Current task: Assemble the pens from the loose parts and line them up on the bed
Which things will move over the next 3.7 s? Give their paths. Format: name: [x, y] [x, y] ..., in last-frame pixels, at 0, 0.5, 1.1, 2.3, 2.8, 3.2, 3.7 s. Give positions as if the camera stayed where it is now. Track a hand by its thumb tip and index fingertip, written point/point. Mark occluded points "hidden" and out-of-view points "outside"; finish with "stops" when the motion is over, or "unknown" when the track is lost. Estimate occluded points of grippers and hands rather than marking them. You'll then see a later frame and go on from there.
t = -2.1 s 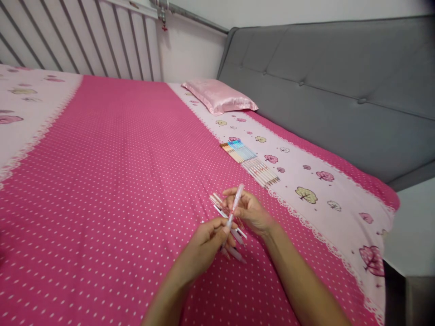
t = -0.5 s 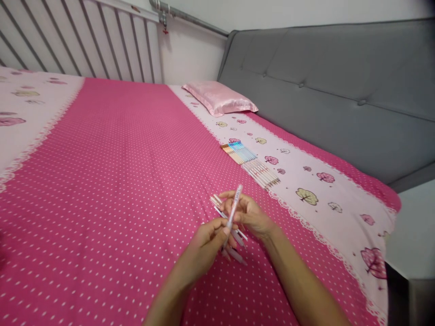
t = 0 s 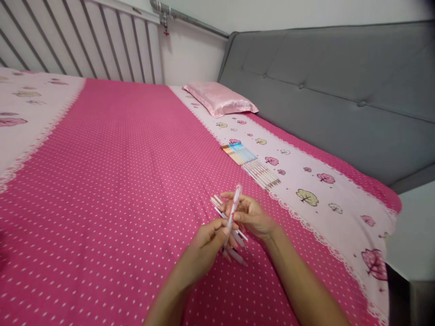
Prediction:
pink patterned pen: [232, 213] [230, 212] [232, 212] [227, 204] [197, 194] [198, 201] [206, 198]
left hand: [233, 227]/[239, 236] [231, 225]/[240, 233] [236, 226]/[238, 236] [230, 219]/[234, 220] [213, 207]/[209, 208] [215, 211]/[207, 217] [215, 210]/[208, 205]
right hand: [231, 217]/[222, 195] [230, 216]/[220, 195] [232, 217]/[220, 207] [227, 208]/[219, 196] [218, 226]/[216, 213] [212, 230]/[213, 222] [216, 221]/[210, 222]

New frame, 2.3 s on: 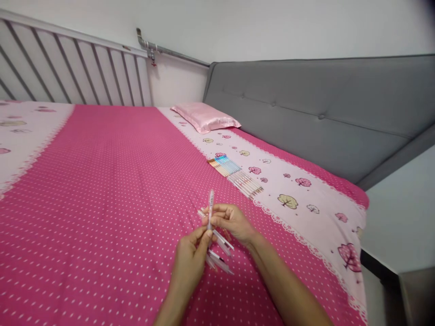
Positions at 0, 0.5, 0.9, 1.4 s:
pink patterned pen: [210, 216] [182, 209] [183, 215] [191, 212]
left hand: [213, 229]/[218, 231] [196, 219]/[194, 221] [199, 223]/[192, 230] [198, 222]/[193, 219]
right hand: [209, 220]/[203, 209] [202, 238]/[201, 226] [196, 242]/[198, 235] [199, 233]/[196, 235]

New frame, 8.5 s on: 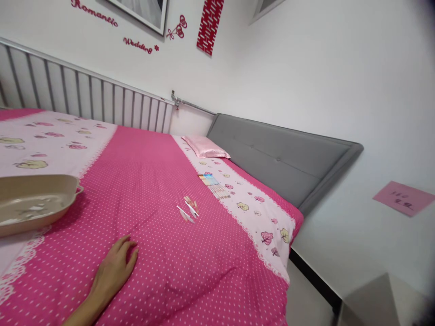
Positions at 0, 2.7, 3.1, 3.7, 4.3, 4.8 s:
white pen refill: [192, 208] [192, 208] [192, 208] [193, 209] [204, 199] [204, 194]
left hand: [136, 248]/[135, 244] [153, 233]/[153, 229] [175, 208]/[176, 206] [180, 214]/[182, 213] [181, 216]/[184, 216] [190, 215]/[188, 214]

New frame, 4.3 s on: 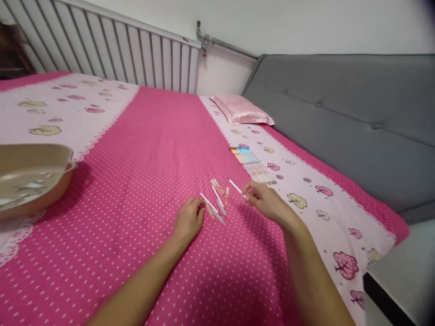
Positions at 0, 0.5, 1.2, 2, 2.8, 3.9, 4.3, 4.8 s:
white pen refill: [238, 189] [239, 181] [239, 182] [236, 189] [220, 201] stops
pink patterned pen barrel: [227, 193] [227, 193] [227, 193] hidden hidden [233, 179] [234, 178] [226, 183]
left hand: [202, 208]/[206, 207] [214, 211]/[212, 206] [209, 207]/[205, 214] [212, 211]/[211, 209] [215, 212]/[218, 209] stops
right hand: [248, 197]/[243, 197] [244, 186]/[239, 185] [249, 178]/[245, 179] [245, 177]/[242, 183] [223, 195]/[216, 196] [229, 182]/[231, 179] [228, 182]/[230, 179] [220, 190]/[221, 184]

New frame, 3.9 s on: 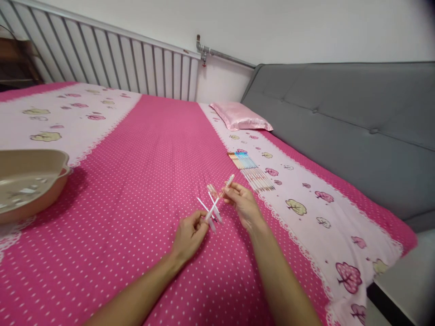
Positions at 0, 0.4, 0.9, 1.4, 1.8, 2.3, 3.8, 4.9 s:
translucent pen grip tip: [209, 214] [209, 214] [209, 214] [208, 212] [208, 215] [209, 217] [210, 223] [208, 226]
pink patterned pen barrel: [228, 185] [228, 184] [220, 189] [217, 191] [216, 191] [215, 192] stops
right hand: [223, 188]/[226, 185] [222, 188]/[225, 185] [214, 196]/[216, 191] [210, 201]/[213, 192] [210, 202]/[211, 192] [210, 203]/[212, 195] [205, 208]/[208, 196] [207, 203]/[210, 195]

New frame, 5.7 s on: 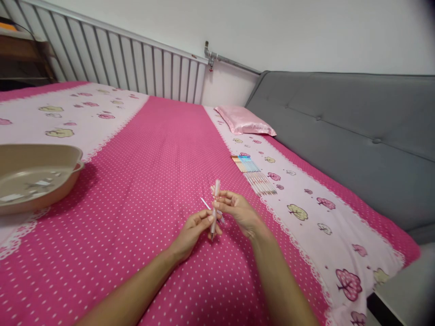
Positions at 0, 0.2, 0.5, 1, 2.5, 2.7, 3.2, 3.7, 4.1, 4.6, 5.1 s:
translucent pen grip tip: [213, 225] [213, 226] [212, 226] [214, 224] [219, 212] [220, 212] [218, 214] [216, 217] [215, 219] stops
pink patterned pen barrel: [217, 192] [216, 192] [218, 192] [217, 192] [226, 183] [225, 184] [223, 185] [220, 187] [212, 187] stops
left hand: [215, 216]/[221, 219] [214, 215]/[221, 219] [214, 215]/[221, 219] [216, 216]/[221, 219] [218, 223]/[225, 231] [218, 225]/[223, 233] [221, 227]/[218, 232] [221, 229]/[212, 232] [221, 231]/[218, 234] [222, 231]/[218, 233] [217, 220]/[222, 223]
right hand: [212, 205]/[215, 197] [212, 205]/[212, 195] [214, 205]/[211, 196] [212, 206]/[215, 198] [222, 196]/[220, 187] [221, 196]/[220, 188] [217, 200]/[221, 189] [213, 204]/[218, 192] [212, 212]/[208, 199] [210, 213]/[211, 199] [210, 211]/[212, 199]

